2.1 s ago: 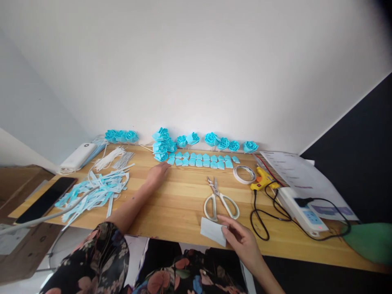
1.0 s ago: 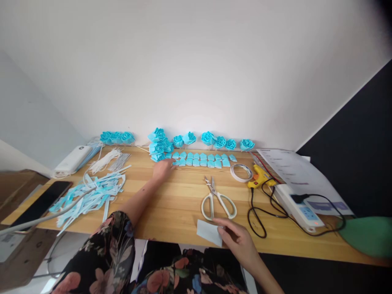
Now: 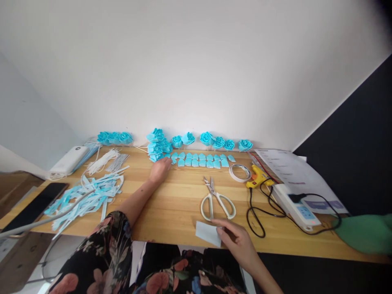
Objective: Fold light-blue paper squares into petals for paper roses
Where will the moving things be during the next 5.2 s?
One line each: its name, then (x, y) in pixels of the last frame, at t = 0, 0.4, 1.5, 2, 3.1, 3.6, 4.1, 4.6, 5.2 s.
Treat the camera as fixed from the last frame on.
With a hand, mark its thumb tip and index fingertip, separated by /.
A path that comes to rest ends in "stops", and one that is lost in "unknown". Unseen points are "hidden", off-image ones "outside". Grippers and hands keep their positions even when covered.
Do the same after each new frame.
light-blue paper square: (208, 234) (208, 233) (208, 234) (208, 234) (204, 204) (193, 177) (189, 172) (192, 175) (192, 176)
left hand: (171, 163)/(171, 165) (171, 162)/(172, 164) (177, 164)/(179, 153) (181, 168)/(181, 158) (195, 173)/(213, 186) (197, 179)/(199, 178) (192, 174)/(194, 173) (195, 176)/(196, 178) (196, 179)/(196, 172)
right hand: (218, 227)/(211, 223) (218, 228)/(211, 223) (219, 228)/(211, 223) (219, 228)/(211, 223) (215, 199)/(208, 192) (209, 175)/(203, 168) (200, 178)/(198, 177) (203, 179)/(202, 181) (202, 180)/(201, 182)

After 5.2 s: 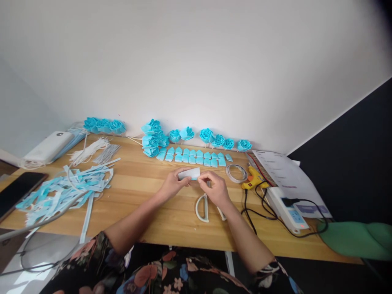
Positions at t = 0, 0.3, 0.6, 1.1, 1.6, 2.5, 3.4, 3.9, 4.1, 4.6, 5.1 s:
light-blue paper square: (189, 174) (190, 174) (193, 173) (195, 173) (197, 171) (191, 172) (193, 174) (196, 175) (197, 175) (198, 182) (195, 186)
left hand: (193, 178)/(193, 171) (194, 179)/(194, 172) (193, 178)/(192, 172) (193, 178)/(192, 170) (196, 180)/(199, 179) (192, 177)/(192, 181) (196, 180)/(194, 188) (194, 178)/(192, 183) (194, 178)/(193, 183) (198, 183)/(193, 191) (196, 180)/(191, 191)
right hand: (200, 179)/(199, 181) (197, 180)/(198, 165) (198, 180)/(196, 173) (199, 178)/(199, 180) (200, 178)/(199, 171) (201, 181)/(192, 178) (199, 179)/(199, 178) (198, 182)/(200, 163) (197, 182)/(201, 162) (197, 181)/(196, 175) (199, 181)/(198, 180)

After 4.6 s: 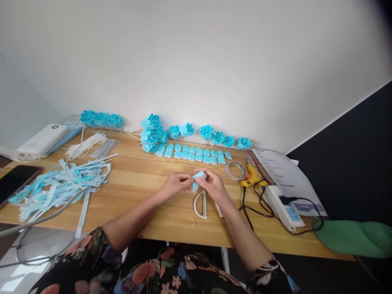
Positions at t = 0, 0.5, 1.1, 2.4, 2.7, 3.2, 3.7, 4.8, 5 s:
light-blue paper square: (197, 179) (194, 183) (193, 182) (197, 174) (196, 173) (195, 171) (195, 172) stops
left hand: (197, 180)/(192, 188) (195, 177)/(190, 187) (195, 175)/(193, 182) (197, 180)/(193, 186) (196, 177)/(191, 185) (196, 177)/(191, 185) (196, 178)/(192, 186) (194, 175)/(190, 181) (193, 174)/(190, 180)
right hand: (196, 178)/(195, 172) (199, 178)/(198, 177) (200, 180)/(195, 179) (199, 175)/(199, 180) (203, 173)/(199, 178) (198, 176)/(199, 181) (199, 174)/(198, 181) (206, 172)/(201, 166) (201, 179)/(195, 171)

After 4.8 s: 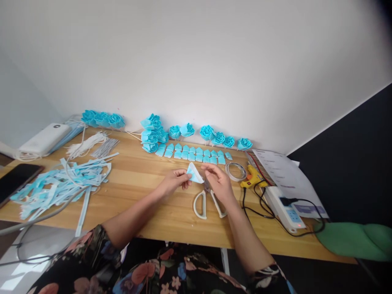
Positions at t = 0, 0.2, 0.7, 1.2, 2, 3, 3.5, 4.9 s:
light-blue paper square: (194, 173) (193, 174) (192, 174) (194, 174) (195, 181) stops
left hand: (194, 175)/(190, 181) (193, 174)/(189, 180) (194, 178)/(188, 183) (195, 178)/(188, 185) (198, 184)/(190, 189) (195, 178)/(192, 184) (196, 180)/(190, 184) (194, 175)/(190, 181)
right hand: (206, 172)/(201, 166) (201, 179)/(194, 171) (197, 179)/(195, 179) (198, 177)/(196, 166) (195, 180)/(193, 175) (199, 179)/(192, 180) (203, 171)/(195, 177) (197, 178)/(199, 184)

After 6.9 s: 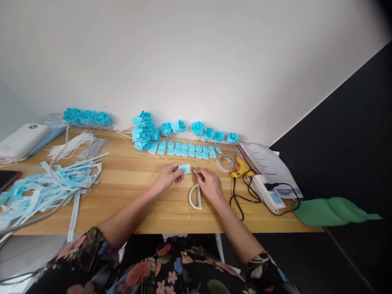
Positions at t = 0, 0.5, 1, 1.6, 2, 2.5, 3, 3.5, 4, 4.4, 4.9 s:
light-blue paper square: (184, 169) (186, 172) (187, 174) (188, 176) (186, 175) (184, 171) (187, 175) (190, 172) (184, 167) stops
left hand: (187, 169)/(182, 173) (189, 172)/(184, 176) (191, 174)/(185, 178) (191, 175)/(186, 179) (190, 173)/(186, 178) (188, 170)/(184, 175) (191, 174)/(188, 179) (191, 175)/(187, 178) (186, 167)/(181, 172) stops
right hand: (199, 175)/(196, 175) (204, 172)/(201, 172) (194, 174)/(191, 174) (193, 176)/(189, 175) (192, 176)/(188, 175) (192, 177)/(186, 174) (192, 176)/(189, 165) (196, 171)/(194, 161) (204, 167)/(201, 165) (197, 174)/(195, 173) (197, 172)/(196, 174)

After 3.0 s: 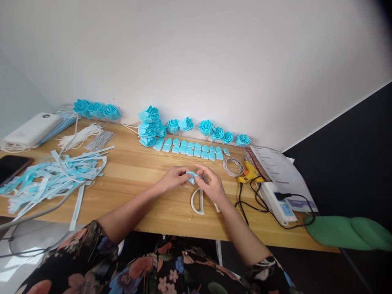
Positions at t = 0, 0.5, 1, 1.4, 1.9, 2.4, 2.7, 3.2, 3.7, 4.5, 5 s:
light-blue paper square: (191, 176) (194, 174) (188, 167) (188, 167) (188, 167) (189, 167) (190, 170) (190, 171) (190, 171) (194, 169) (194, 168)
left hand: (195, 175)/(191, 180) (195, 177)/(190, 179) (190, 168)/(184, 172) (190, 168)/(186, 172) (190, 168)/(187, 172) (190, 168)/(187, 176) (192, 170)/(188, 179) (194, 172)/(188, 180) (192, 170)/(187, 179) (196, 173)/(189, 177) (195, 174)/(188, 178)
right hand: (196, 177)/(194, 166) (201, 173)/(199, 162) (209, 169)/(206, 166) (202, 175)/(199, 175) (202, 174)/(200, 175) (207, 170)/(204, 170) (202, 175)/(199, 174) (199, 177)/(194, 176) (196, 178)/(191, 175) (198, 175)/(196, 162) (198, 174)/(196, 162)

